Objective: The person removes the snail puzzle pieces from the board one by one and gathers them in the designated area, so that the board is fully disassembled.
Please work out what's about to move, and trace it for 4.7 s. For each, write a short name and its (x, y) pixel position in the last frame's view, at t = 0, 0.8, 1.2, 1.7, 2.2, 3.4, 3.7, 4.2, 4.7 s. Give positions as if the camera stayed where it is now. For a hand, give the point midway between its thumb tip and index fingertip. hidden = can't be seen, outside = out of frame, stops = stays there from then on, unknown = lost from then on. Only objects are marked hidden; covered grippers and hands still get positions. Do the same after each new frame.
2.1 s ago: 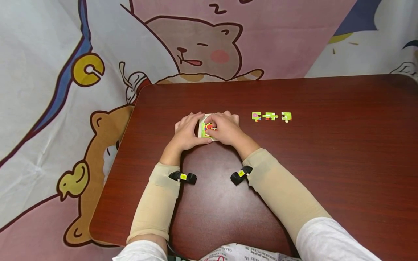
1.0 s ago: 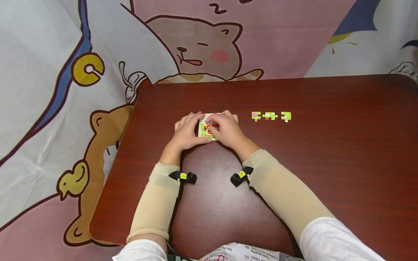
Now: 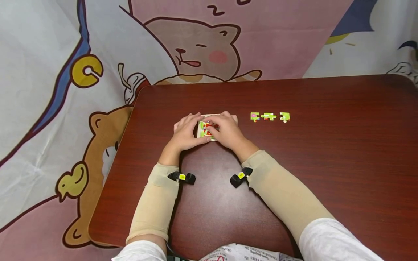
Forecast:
green puzzle piece with red snail face: (205, 128) (224, 126) (243, 125) (256, 127) stops
right hand: (209, 124) (227, 125) (245, 122) (261, 125) (261, 126) (261, 121) (248, 120) (220, 121) (217, 125)

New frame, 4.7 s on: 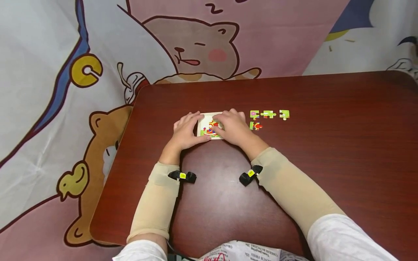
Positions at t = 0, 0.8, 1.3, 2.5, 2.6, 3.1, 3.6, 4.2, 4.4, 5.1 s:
red and yellow four-tab puzzle piece: (214, 125) (214, 124) (214, 124) (212, 125) (211, 125) (219, 123) (245, 124) (272, 124) stops
right hand: (216, 123) (216, 124) (216, 123) (214, 124) (214, 123) (223, 121) (249, 121) (278, 121) (277, 122) (276, 124)

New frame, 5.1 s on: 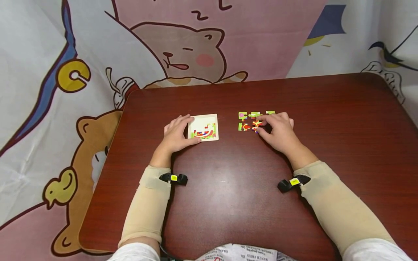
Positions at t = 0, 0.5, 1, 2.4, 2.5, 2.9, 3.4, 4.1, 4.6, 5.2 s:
green and white puzzle piece with red tab: (212, 127) (212, 127) (212, 127) (208, 128) (208, 128) (208, 127) (209, 126) (208, 124) (217, 125) (254, 122)
right hand: (262, 125) (262, 124) (261, 121) (211, 127) (211, 127) (211, 127) (210, 127) (211, 123) (218, 124) (256, 121)

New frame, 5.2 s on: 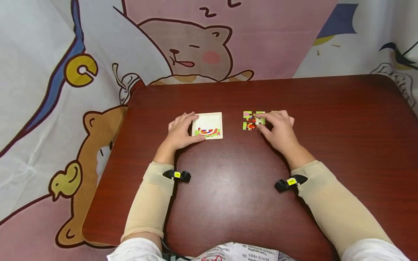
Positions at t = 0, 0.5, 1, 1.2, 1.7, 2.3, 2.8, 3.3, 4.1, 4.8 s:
green and white puzzle piece with red tab: (260, 122) (274, 125) (275, 126) stops
right hand: (261, 121) (275, 124) (277, 125) (281, 125) (281, 125) (250, 122) (212, 134) (204, 133) stops

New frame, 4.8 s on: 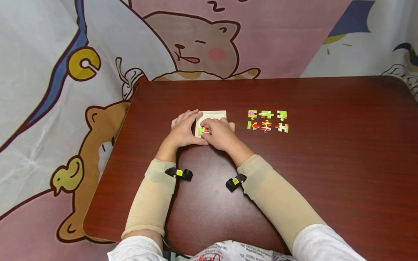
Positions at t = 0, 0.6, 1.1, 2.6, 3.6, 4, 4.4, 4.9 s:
green corner puzzle piece with red stripe: (203, 131) (203, 131) (203, 129) (255, 136) stops
right hand: (205, 130) (205, 130) (206, 128) (260, 135) (259, 136) (259, 135) (260, 135) (243, 134)

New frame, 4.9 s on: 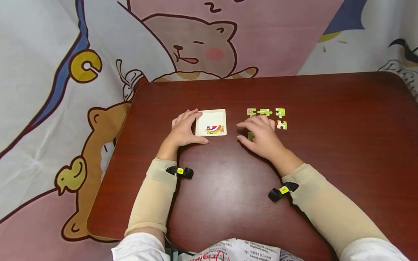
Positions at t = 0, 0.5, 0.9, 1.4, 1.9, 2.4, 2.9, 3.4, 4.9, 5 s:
blue and red striped puzzle piece: (212, 130) (212, 130) (211, 130) (211, 129) (211, 129) (210, 129) (210, 128) (209, 129) (267, 136) (267, 136)
right hand: (242, 132) (218, 130) (212, 128) (214, 130) (214, 130) (214, 129) (215, 129) (216, 127) (278, 135) (278, 135)

